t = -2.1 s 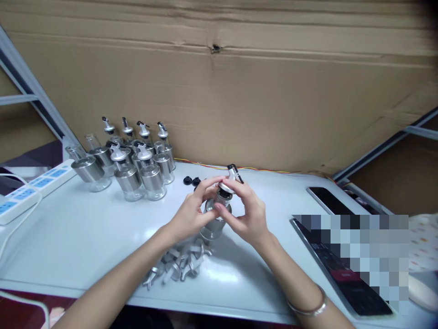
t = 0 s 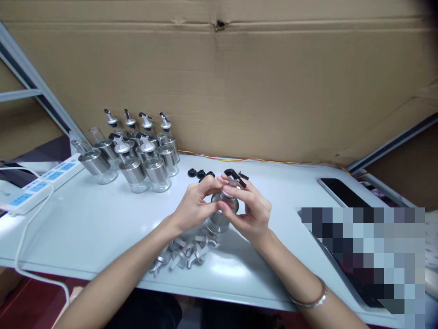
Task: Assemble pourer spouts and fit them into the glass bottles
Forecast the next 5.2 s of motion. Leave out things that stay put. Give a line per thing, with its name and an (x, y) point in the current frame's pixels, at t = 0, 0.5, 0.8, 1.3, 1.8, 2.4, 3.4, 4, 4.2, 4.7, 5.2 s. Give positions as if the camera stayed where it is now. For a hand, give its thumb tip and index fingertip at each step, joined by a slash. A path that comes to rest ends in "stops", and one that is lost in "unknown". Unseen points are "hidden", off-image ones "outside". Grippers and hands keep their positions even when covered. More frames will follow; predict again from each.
glass bottle with steel sleeve: (219, 218) (220, 217) (219, 218) (184, 193) (98, 176) (111, 171) stops
assembled silver pourer with black lever: (231, 182) (233, 182) (232, 182) (181, 158) (80, 148) (94, 143) (98, 144) stops
silver spout body: (211, 241) (211, 241) (211, 241) (211, 241) (211, 241) (211, 241) (210, 235) (218, 219) stops
left hand: (229, 204)/(222, 195) (228, 203)/(220, 195) (231, 203)/(219, 192) (187, 179)/(188, 162) (96, 160)/(94, 148) (104, 158)/(89, 142) (206, 238)/(204, 234) (214, 223)/(209, 221) (213, 224)/(211, 215) (222, 218)/(218, 217) (218, 215)/(215, 213)
right hand: (221, 201)/(222, 190) (226, 202)/(221, 190) (225, 204)/(222, 187) (237, 201)/(255, 175) (243, 195)/(253, 174) (243, 191)/(246, 173) (218, 240)/(217, 239) (222, 217)/(221, 216) (222, 214)/(220, 214) (229, 208)/(224, 209) (248, 209)/(251, 214)

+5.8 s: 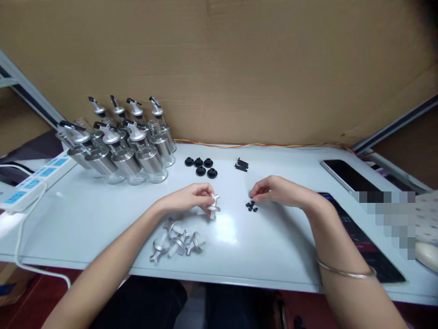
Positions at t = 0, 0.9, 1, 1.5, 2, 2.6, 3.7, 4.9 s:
silver spout body: (214, 207) (215, 205) (215, 206) (214, 206) (214, 206) (215, 207) (215, 208) (217, 193)
tiny black spout cap: (252, 201) (236, 194) (235, 193) (225, 194) (223, 193) (221, 195) hidden hidden
left hand: (216, 201)/(213, 200) (217, 200)/(213, 200) (217, 200)/(213, 199) (220, 201)/(215, 199) (218, 200)/(215, 198) (219, 201)/(218, 199) (221, 204)/(217, 201) (199, 181)/(203, 177)
right hand: (255, 199)/(253, 201) (241, 192)/(239, 198) (240, 191)/(239, 196) (226, 195)/(231, 197) (225, 195)/(223, 192) (223, 197)/(223, 194) (222, 200)/(218, 191) (223, 188)/(223, 188)

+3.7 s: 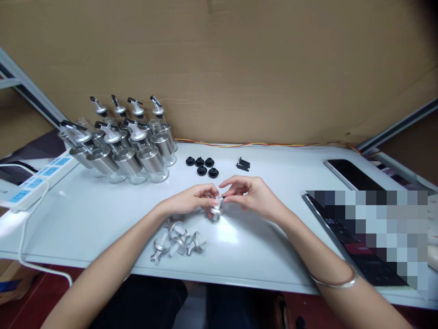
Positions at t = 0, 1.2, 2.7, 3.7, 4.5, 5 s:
silver spout body: (216, 208) (218, 193) (235, 172) (221, 190) stops
black rubber stopper: (202, 171) (203, 170) (212, 188) (211, 191) (214, 186) (214, 189)
left hand: (222, 205)/(218, 201) (199, 181)/(204, 177) (214, 198)/(206, 183) (209, 199)/(203, 186) (214, 194)/(209, 185) (215, 197)/(211, 187)
right hand: (223, 200)/(218, 191) (224, 188)/(224, 188) (239, 169)/(238, 169) (223, 191)/(224, 192) stops

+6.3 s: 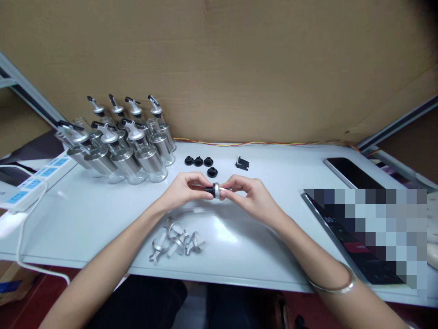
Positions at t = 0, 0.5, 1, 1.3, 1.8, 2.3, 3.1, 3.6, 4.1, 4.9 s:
silver spout body: (218, 191) (219, 182) (221, 181) (220, 180) (219, 186) (219, 188) (218, 191) stops
black rubber stopper: (211, 190) (214, 182) (220, 184) (219, 184) (219, 190) (219, 193) (218, 195) stops
left hand: (215, 199)/(210, 190) (219, 189)/(209, 179) (219, 186)/(217, 175) (221, 186)/(216, 182) (222, 193)/(212, 188) (224, 196)/(211, 190) (217, 202)/(211, 194) (219, 203)/(210, 195) (222, 195)/(210, 194) (223, 197)/(208, 196)
right hand: (220, 192)/(222, 194) (220, 186)/(218, 179) (224, 184)/(218, 179) (222, 186)/(215, 179) (219, 193)/(219, 187) (220, 199)/(224, 192) (224, 205)/(226, 198) (223, 205)/(227, 199) (216, 200)/(223, 195) (219, 202)/(224, 198)

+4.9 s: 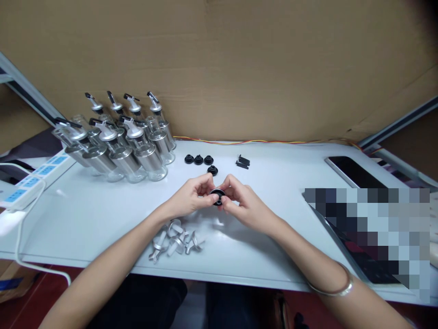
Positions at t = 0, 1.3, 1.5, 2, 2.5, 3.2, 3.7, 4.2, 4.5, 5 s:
silver spout body: (218, 193) (214, 189) (212, 190) (213, 187) (214, 187) (211, 187) (214, 190) (216, 186) (214, 189) (215, 193)
black plastic lever: hidden hidden hidden hidden hidden (234, 178) (229, 192) (227, 179) (228, 177) (226, 171)
left hand: (224, 196)/(208, 195) (217, 183)/(211, 183) (216, 182)/(211, 186) (214, 180)/(212, 183) (216, 182)/(212, 183) (215, 181)/(211, 183) (217, 185)/(214, 187) (218, 183)/(217, 181) (218, 184)/(216, 183) (219, 188)/(213, 171)
right hand: (219, 201)/(224, 197) (216, 201)/(221, 196) (216, 202)/(215, 194) (219, 197)/(217, 189) (219, 198)/(217, 190) (240, 182)/(232, 175) (240, 190)/(233, 195) (234, 182)/(230, 183) (232, 179)/(228, 184) (234, 174)/(227, 173)

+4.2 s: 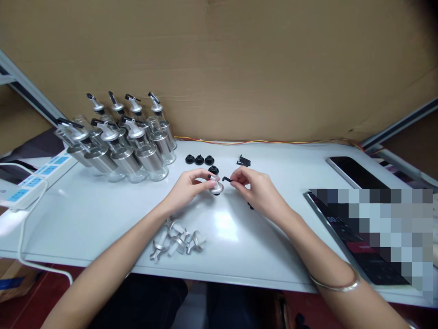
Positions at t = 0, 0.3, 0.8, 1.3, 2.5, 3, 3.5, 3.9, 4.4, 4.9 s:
black rubber stopper: (217, 193) (216, 197) (216, 202) (216, 204) (213, 200) (212, 195) (213, 198) (214, 195) (218, 201) (218, 201)
black plastic lever: (228, 179) (229, 177) (227, 171) (221, 179) stops
left hand: (219, 183)/(218, 181) (219, 184)/(217, 183) (220, 189)/(214, 171) (221, 190)/(214, 177) (217, 184)/(210, 176) (215, 180)/(207, 173) (217, 182)/(208, 175) (217, 181)/(209, 175) (219, 185)/(213, 171) (219, 187)/(217, 174)
right hand: (234, 182)/(231, 183) (233, 179)/(229, 184) (235, 174)/(228, 174) (227, 181)/(221, 182) (223, 185)/(219, 184) (215, 194)/(215, 175) (218, 193)/(216, 185) (220, 190)/(219, 185) (225, 185)/(221, 181) (227, 183)/(220, 182)

